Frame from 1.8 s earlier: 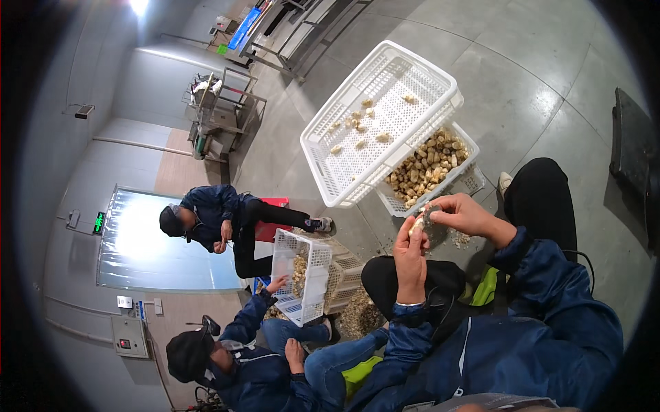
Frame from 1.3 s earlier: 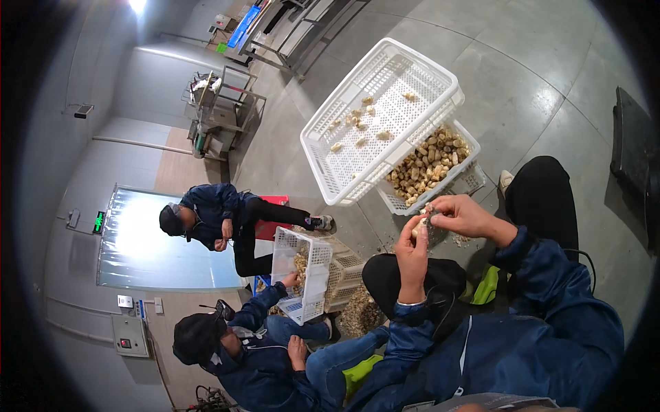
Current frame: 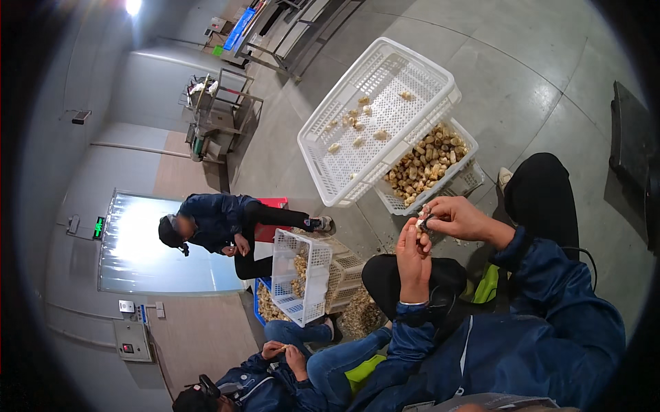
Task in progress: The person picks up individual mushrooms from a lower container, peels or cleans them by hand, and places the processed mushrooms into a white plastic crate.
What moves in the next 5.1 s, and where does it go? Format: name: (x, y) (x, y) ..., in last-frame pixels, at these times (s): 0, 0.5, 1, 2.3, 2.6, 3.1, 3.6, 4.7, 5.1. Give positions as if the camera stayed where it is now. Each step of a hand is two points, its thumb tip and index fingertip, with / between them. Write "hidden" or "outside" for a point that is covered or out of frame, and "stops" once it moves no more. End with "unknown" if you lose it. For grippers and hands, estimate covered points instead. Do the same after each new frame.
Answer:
small metal peeling knife: (425, 221) (426, 223) (425, 224) (426, 219) (429, 218) (425, 207) (426, 217) stops
small pale mushroom: (420, 229) (415, 232) (419, 232) (334, 121) stops
small pale mushroom: hidden hidden hidden hidden (421, 167) (407, 211) (413, 227) (419, 224) (418, 225)
left hand: (410, 227)/(414, 219) (401, 229)/(412, 223) (407, 229)/(416, 224) (426, 174)/(422, 177) (424, 173)/(420, 172) (410, 214)/(403, 202) (413, 230)/(409, 219) (409, 227)/(414, 225) (406, 229)/(410, 223)

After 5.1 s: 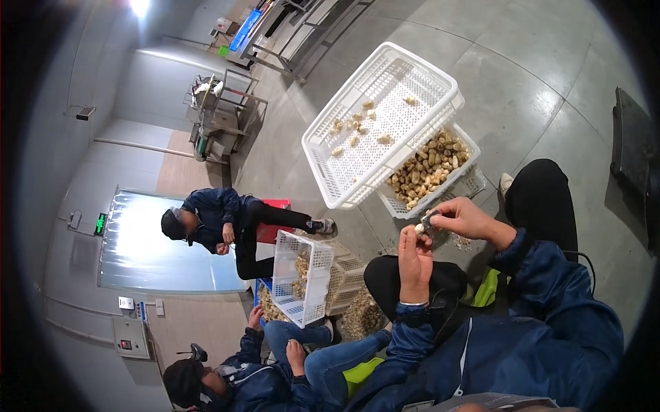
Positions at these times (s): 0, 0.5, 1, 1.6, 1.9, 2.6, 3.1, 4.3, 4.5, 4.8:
small pale mushroom: (420, 229) (418, 228) (420, 227) (418, 225) (422, 226) (420, 229) (379, 182) (342, 133) stops
stubby pale mushroom: hidden hidden hidden hidden hidden hidden hidden (412, 213) (414, 231) (414, 234)
left hand: (408, 232)/(412, 226) (416, 230)/(418, 216) (416, 233)/(416, 221) (417, 233)/(414, 219) (418, 231)/(419, 220) (410, 231)/(417, 223) (377, 185)/(383, 178) (408, 216)/(409, 203) (413, 231)/(414, 220) (423, 236)/(421, 224)

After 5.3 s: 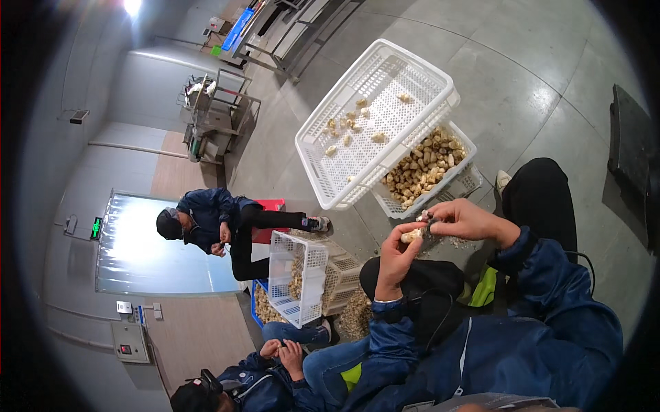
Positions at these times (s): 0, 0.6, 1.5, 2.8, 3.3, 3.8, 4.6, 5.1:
left hand: (421, 239)/(419, 226) (414, 234)/(413, 224) (407, 233)/(409, 225) (403, 231)/(411, 223) (407, 229)/(411, 219) (408, 234)/(410, 217) stops

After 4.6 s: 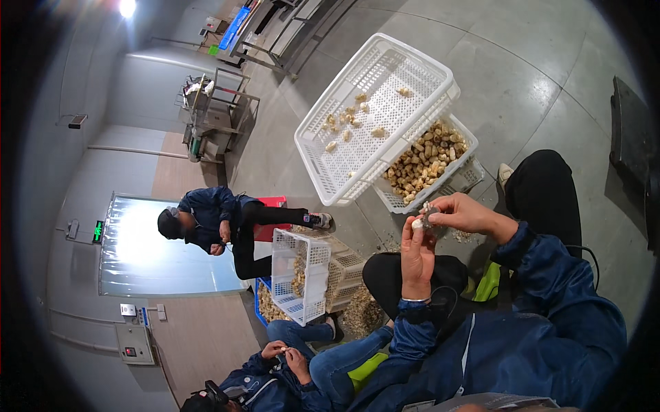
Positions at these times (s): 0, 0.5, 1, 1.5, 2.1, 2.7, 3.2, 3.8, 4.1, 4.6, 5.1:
small metal peeling knife: (427, 216) (425, 219) (429, 217) (433, 213) (435, 223) (436, 233) (427, 221) stops
stubby pale mushroom: (418, 225) (416, 227) (417, 229) (413, 229) (356, 130) stops
brown-capped pale mushroom: hidden hidden hidden hidden (428, 173) (413, 186) (416, 236) (412, 235) (413, 230) stops
left hand: (414, 230)/(412, 217) (412, 231)/(413, 218) (408, 234)/(414, 221) (403, 225)/(409, 218) (431, 174)/(426, 172) (403, 186)/(409, 177) (417, 238)/(417, 227) (415, 238)/(404, 222) (414, 232)/(408, 218) (410, 229)/(410, 216) (409, 231)/(412, 220)
right hand: (432, 219)/(429, 222) (433, 222)/(427, 223) (433, 220)/(426, 221) (437, 218)/(444, 216) (439, 245)/(439, 242) (444, 237)/(444, 234) (433, 227)/(429, 225) (427, 220)/(424, 222) (430, 215)/(430, 221) (424, 217)/(426, 223) (426, 217)/(423, 218)

